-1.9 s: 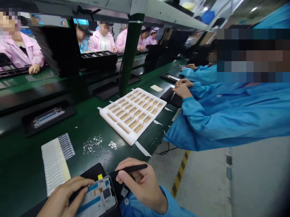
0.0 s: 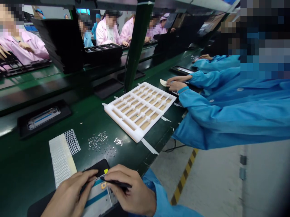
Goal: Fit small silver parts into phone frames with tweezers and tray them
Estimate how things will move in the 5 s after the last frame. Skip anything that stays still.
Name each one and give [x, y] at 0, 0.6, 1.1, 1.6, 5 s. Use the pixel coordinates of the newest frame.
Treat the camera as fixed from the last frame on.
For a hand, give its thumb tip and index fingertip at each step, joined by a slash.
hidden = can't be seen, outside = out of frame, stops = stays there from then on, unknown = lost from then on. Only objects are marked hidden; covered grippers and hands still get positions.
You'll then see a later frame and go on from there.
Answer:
black tweezers: [116, 183] [125, 172] [130, 173] [120, 190] [133, 146]
phone frame with blue strips: [97, 198] [95, 197] [95, 197] [94, 201] [89, 95]
left hand: [95, 181]/[99, 172] [73, 157]/[74, 153] [78, 167]/[80, 162] [94, 189]/[96, 185] unknown
right hand: [108, 184]/[101, 181] [116, 172]/[111, 171] [127, 171]/[116, 177] [107, 184]/[104, 189] [126, 145]/[124, 144]

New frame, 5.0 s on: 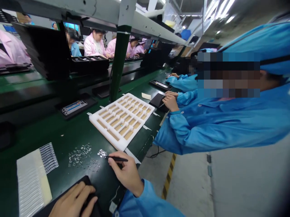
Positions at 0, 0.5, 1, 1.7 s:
black tweezers: [116, 159] [118, 160] [117, 165] [101, 155]
right hand: [110, 158]/[108, 157] [109, 160]/[107, 161] [111, 166]/[108, 166] [92, 156]/[93, 161]

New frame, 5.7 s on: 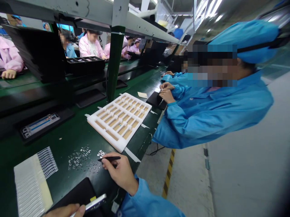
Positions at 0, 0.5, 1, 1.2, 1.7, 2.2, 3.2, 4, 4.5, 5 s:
black tweezers: [110, 159] [111, 158] [116, 169] [103, 194] [97, 195] [99, 192] [99, 205] [109, 186] outside [97, 216]
right hand: [101, 159]/[101, 159] [100, 158]/[101, 157] [104, 173]/[102, 173] [91, 201]/[89, 203] [86, 201]/[84, 202] [88, 198]/[85, 202] [89, 209]/[82, 208] [101, 187]/[96, 190] [93, 216]/[83, 216] [95, 200]/[88, 210]

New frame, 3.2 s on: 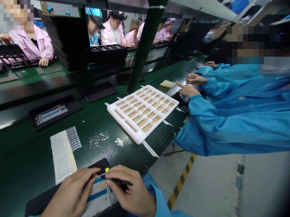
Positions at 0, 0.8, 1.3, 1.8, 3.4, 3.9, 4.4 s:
black tweezers: [118, 181] [127, 169] [118, 202] [115, 189] [145, 166] [134, 169] [133, 166]
phone frame with blue strips: [96, 197] [96, 192] [101, 194] [98, 194] hidden [88, 95] [78, 98]
left hand: [96, 178]/[102, 170] [73, 152]/[74, 151] [93, 193]/[98, 183] [91, 192]/[94, 181] unknown
right hand: [109, 182]/[103, 179] [119, 167]/[115, 168] [113, 188]/[104, 184] [114, 176]/[107, 182] [145, 161]/[130, 164] [140, 164]/[126, 167] [138, 161]/[124, 162]

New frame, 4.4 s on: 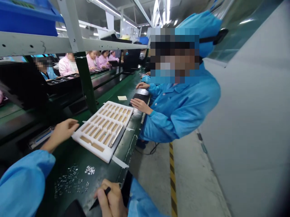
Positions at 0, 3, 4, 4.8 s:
black tweezers: [101, 198] [97, 194] [85, 216] outside
phone frame with blue strips: [116, 136] hidden outside outside
right hand: [102, 191]/[94, 198] [86, 201]/[85, 200] outside outside

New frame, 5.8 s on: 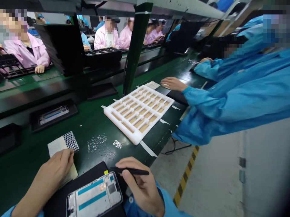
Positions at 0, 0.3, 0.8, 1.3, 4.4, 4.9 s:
black tweezers: [131, 171] [124, 193] [118, 189] [109, 188] [133, 149] [130, 149]
phone frame with blue strips: [94, 196] [94, 196] [94, 200] [95, 199] [83, 97] [83, 97]
left hand: [73, 158]/[72, 157] [90, 178]/[88, 184] [94, 188]/[95, 184] [76, 203]/[91, 190] unknown
right hand: [125, 171]/[117, 171] [109, 188]/[105, 185] [111, 179]/[105, 183] [109, 176]/[107, 177] [125, 146]/[123, 146] [124, 147]/[121, 147]

